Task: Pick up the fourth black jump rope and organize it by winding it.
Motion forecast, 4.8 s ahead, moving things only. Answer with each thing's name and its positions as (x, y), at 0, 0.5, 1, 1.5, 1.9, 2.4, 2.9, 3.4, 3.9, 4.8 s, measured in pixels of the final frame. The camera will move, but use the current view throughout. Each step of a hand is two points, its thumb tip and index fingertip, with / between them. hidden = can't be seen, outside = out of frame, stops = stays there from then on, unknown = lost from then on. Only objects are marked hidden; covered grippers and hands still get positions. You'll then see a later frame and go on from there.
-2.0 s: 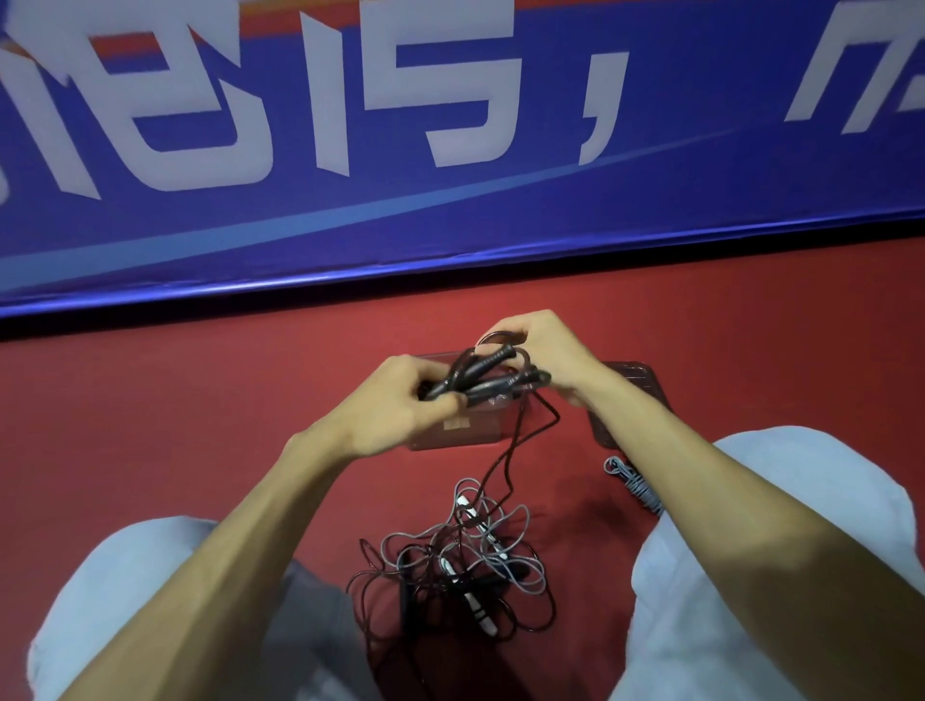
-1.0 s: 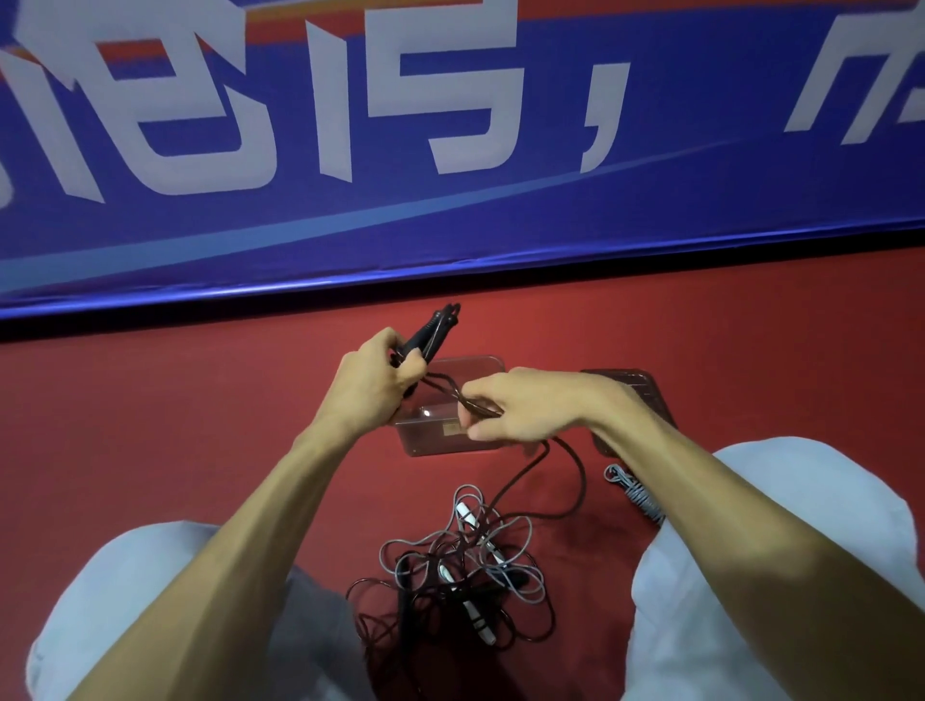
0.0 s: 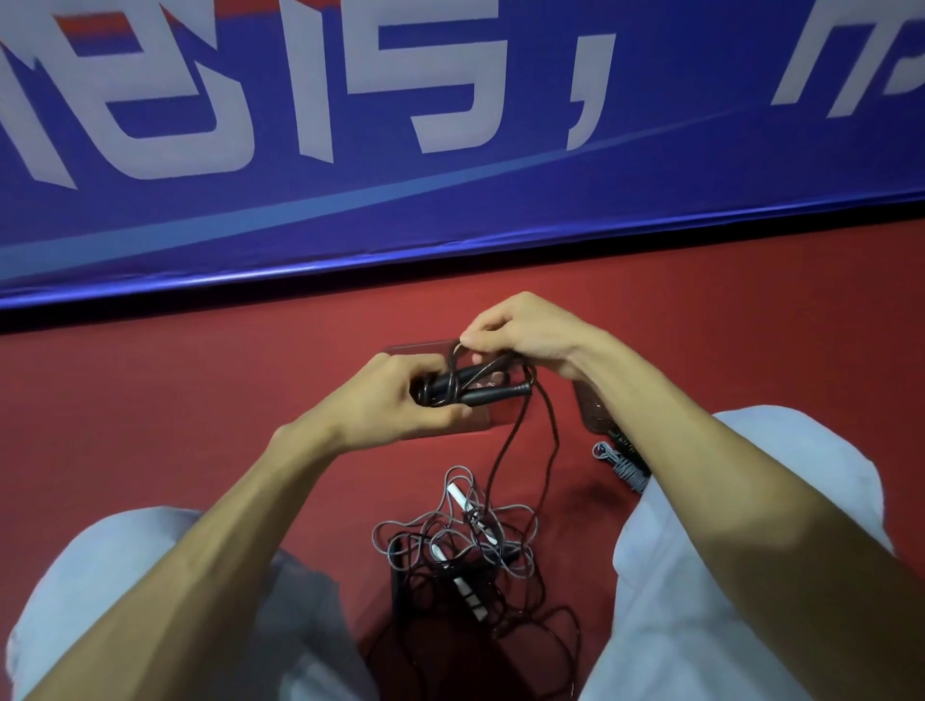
black jump rope: (462, 386) (439, 334) (405, 333) (445, 382) (461, 377) (433, 332) (399, 315) (380, 322) (451, 384) (420, 307)
left hand: (473, 410)/(446, 399) (432, 355)/(424, 344) (398, 364)/(385, 347) (420, 406)/(414, 395) (465, 395)/(453, 390) (432, 354)/(429, 300) (410, 336)/(393, 328) (374, 348)/(358, 328) (452, 414)/(430, 397) (427, 311)/(422, 324)
right hand: (458, 343)/(460, 351) (448, 339)/(448, 358) (454, 426)/(453, 418) (459, 345)/(437, 344) (451, 344)/(464, 314) (442, 340)/(433, 346) (450, 420)/(447, 431) (446, 351)/(452, 364) (446, 332)/(449, 326) (438, 390)/(451, 402)

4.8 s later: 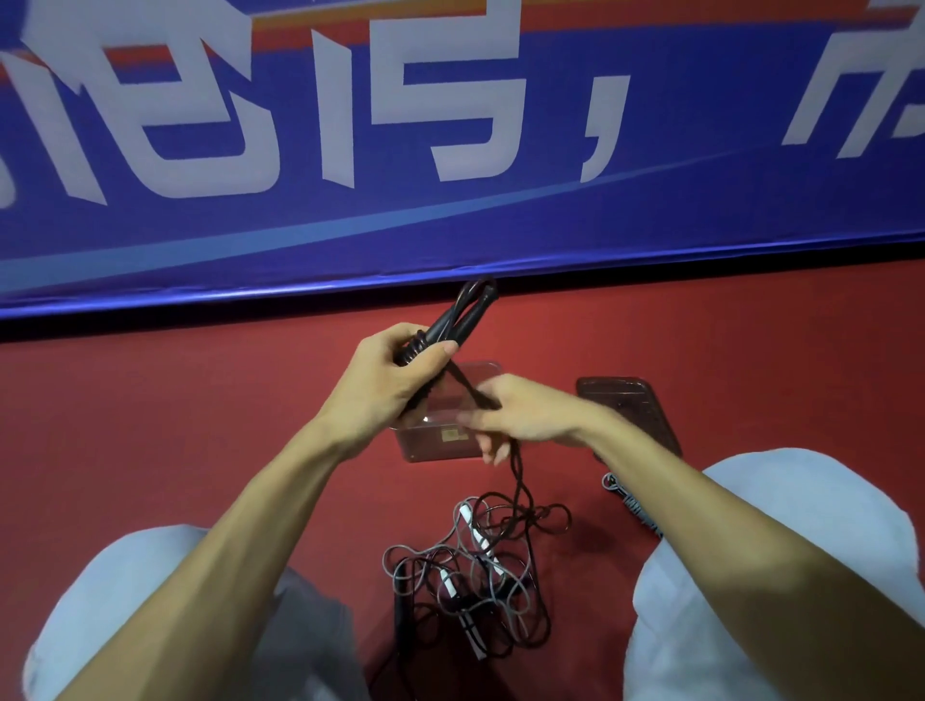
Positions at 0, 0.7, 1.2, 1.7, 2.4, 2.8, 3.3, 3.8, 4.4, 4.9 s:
black jump rope: (442, 335) (425, 372) (462, 412) (476, 386) (387, 343) (412, 351) (469, 415) (452, 354) (423, 352) (433, 378)
left hand: (450, 340)/(445, 353) (414, 398)/(415, 367) (461, 442)/(441, 423) (475, 394)/(462, 406) (383, 312)/(387, 338) (418, 356)/(398, 349) (487, 440)/(463, 413) (449, 361)/(460, 353) (426, 350)/(419, 361) (437, 392)/(417, 365)
right hand: (456, 417)/(468, 431) (456, 394)/(473, 411) (459, 371)/(475, 362) (476, 348)/(489, 362) (478, 407)/(464, 418) (472, 382)/(476, 403) (477, 364)/(470, 362) (477, 362)/(477, 376) (477, 418)/(471, 429) (470, 384)/(510, 415)

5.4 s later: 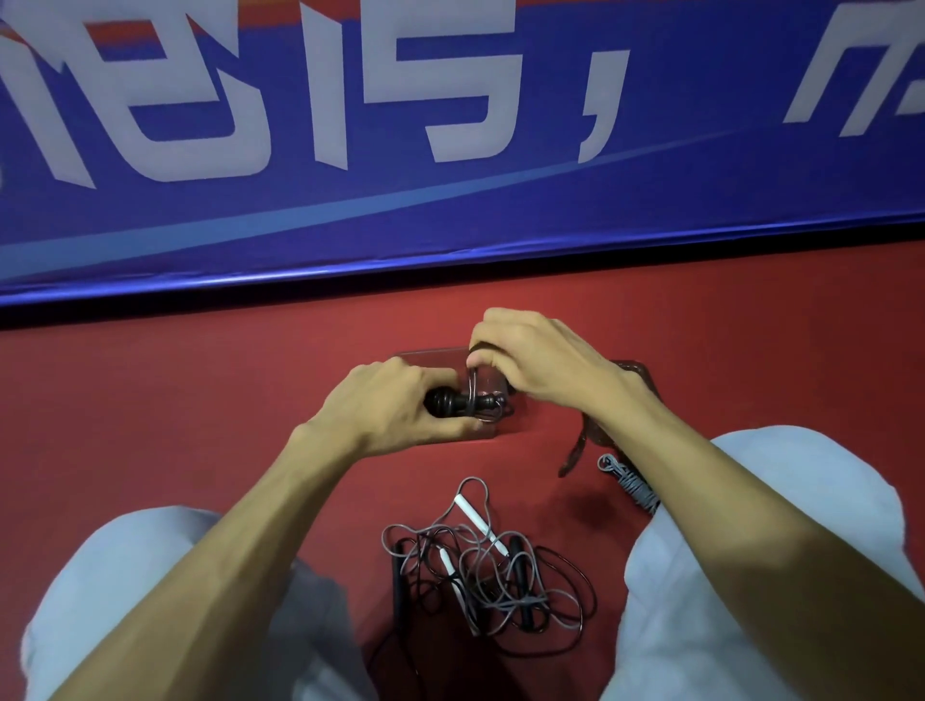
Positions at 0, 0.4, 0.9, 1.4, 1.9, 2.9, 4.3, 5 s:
black jump rope: (458, 402) (441, 359) (403, 351) (422, 352) (468, 400) (383, 337) (450, 361) (414, 339)
left hand: (485, 423)/(456, 396) (445, 342)/(454, 368) (403, 323)/(420, 340) (417, 330)/(412, 365) (479, 365)/(455, 412) (394, 305)/(405, 301) (466, 355)/(473, 343) (428, 325)/(423, 309)
right hand: (466, 355)/(477, 356) (482, 340)/(469, 356) (458, 356)/(484, 396) (458, 370)/(465, 368) (463, 343)/(467, 339) (454, 354)/(450, 356) (497, 353)/(462, 354) (457, 388)/(455, 393)

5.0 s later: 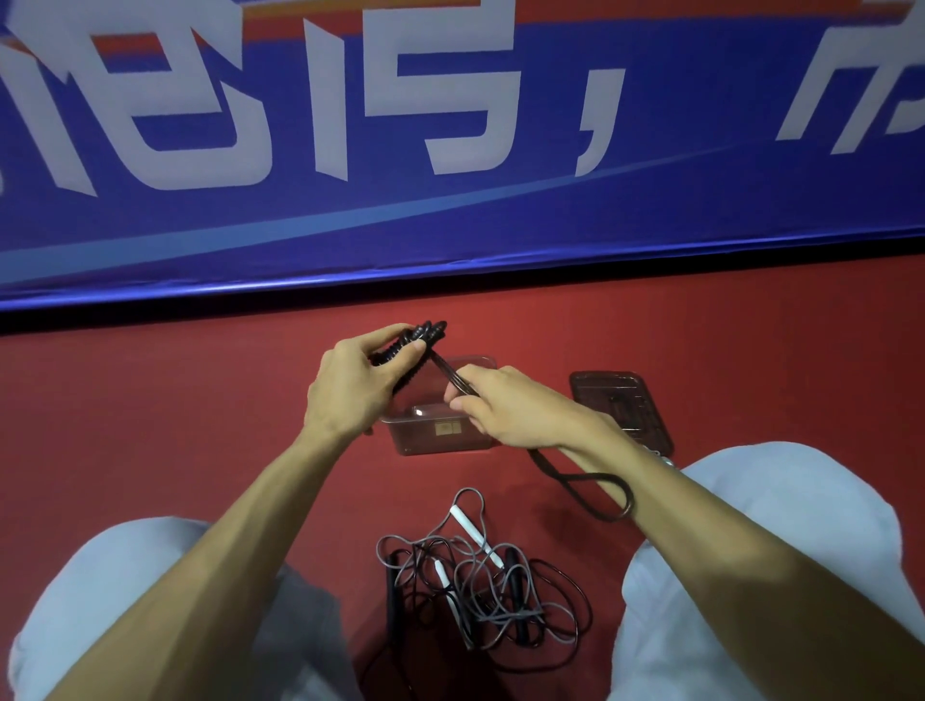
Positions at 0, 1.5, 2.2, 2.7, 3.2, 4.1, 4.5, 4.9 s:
black jump rope: (410, 351) (448, 372) (399, 348) (402, 369) (419, 410) (416, 400) (429, 387) (439, 363)
left hand: (424, 338)/(420, 321) (464, 374)/(474, 367) (416, 338)/(401, 314) (423, 352)/(426, 349) (446, 369)/(454, 376) (437, 357)/(447, 362) (443, 356)/(450, 361) (458, 357)/(451, 337)
right hand: (453, 399)/(451, 405) (484, 359)/(462, 364) (440, 403)/(437, 432) (458, 351)/(413, 375) (478, 312)/(470, 350) (475, 334)/(451, 339) (463, 360)/(465, 356) (467, 341)/(471, 344)

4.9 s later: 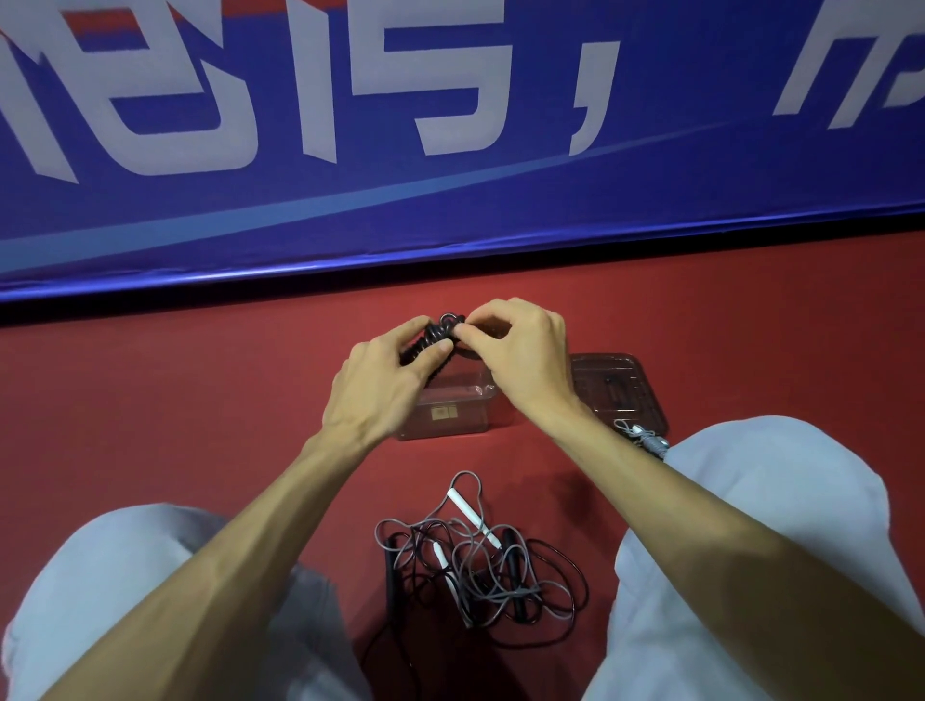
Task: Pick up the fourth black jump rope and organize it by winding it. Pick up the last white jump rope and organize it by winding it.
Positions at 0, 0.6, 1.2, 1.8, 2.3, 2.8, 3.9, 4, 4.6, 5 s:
black jump rope: (431, 344) (428, 348) (439, 386) (445, 373) (522, 383) (587, 432) (587, 488) stops
white jump rope with grey cord: (471, 555) (471, 555) (471, 555) (471, 555) (471, 555) (471, 555) (471, 555) (469, 545) (455, 478) (441, 411)
left hand: (449, 338)/(443, 319) (443, 344)/(429, 316) (452, 386)/(435, 352) (455, 350)/(456, 348) (527, 374)/(529, 361) (577, 413)/(589, 411) (445, 454)/(459, 451) (425, 457)/(439, 454) (429, 408)/(430, 421) (432, 347)/(418, 355)
right hand: (459, 322)/(463, 325) (457, 325)/(465, 325) (487, 329)/(488, 349) (528, 278)/(525, 290) (538, 355)/(535, 361) (578, 403)/(584, 402) unknown

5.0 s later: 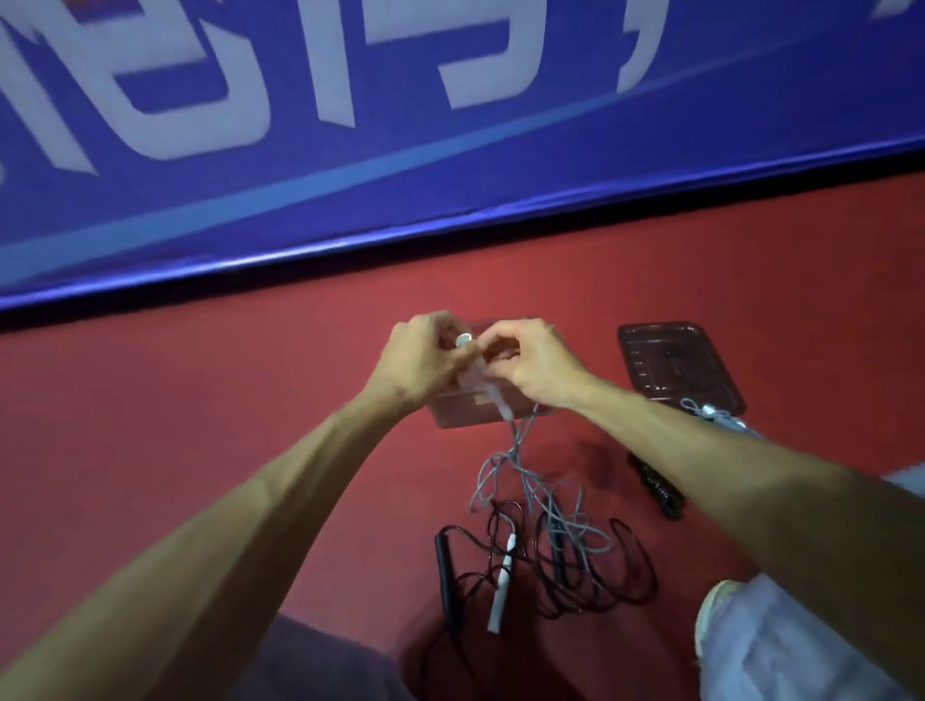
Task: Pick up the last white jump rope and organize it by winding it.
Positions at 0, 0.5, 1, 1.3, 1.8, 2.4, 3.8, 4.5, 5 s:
white jump rope with grey cord: (499, 412) (469, 298) (502, 319) (421, 283) (394, 293) (497, 353) (483, 330) (382, 315) (363, 336)
left hand: (485, 338)/(469, 348) (362, 279)/(372, 279) (484, 326)/(478, 378) (407, 265)/(437, 320) (441, 298)/(422, 340) (522, 381)/(534, 396) (513, 339)/(528, 377) (425, 275)/(437, 290) (363, 281)/(400, 281)
right hand: (479, 372)/(474, 358) (543, 294)/(528, 332) (531, 255)/(521, 304) (502, 367)/(504, 397) (544, 325)/(538, 328) (562, 260)/(554, 265) (555, 250)/(549, 256) (524, 399)/(486, 400) (523, 355)/(515, 336)

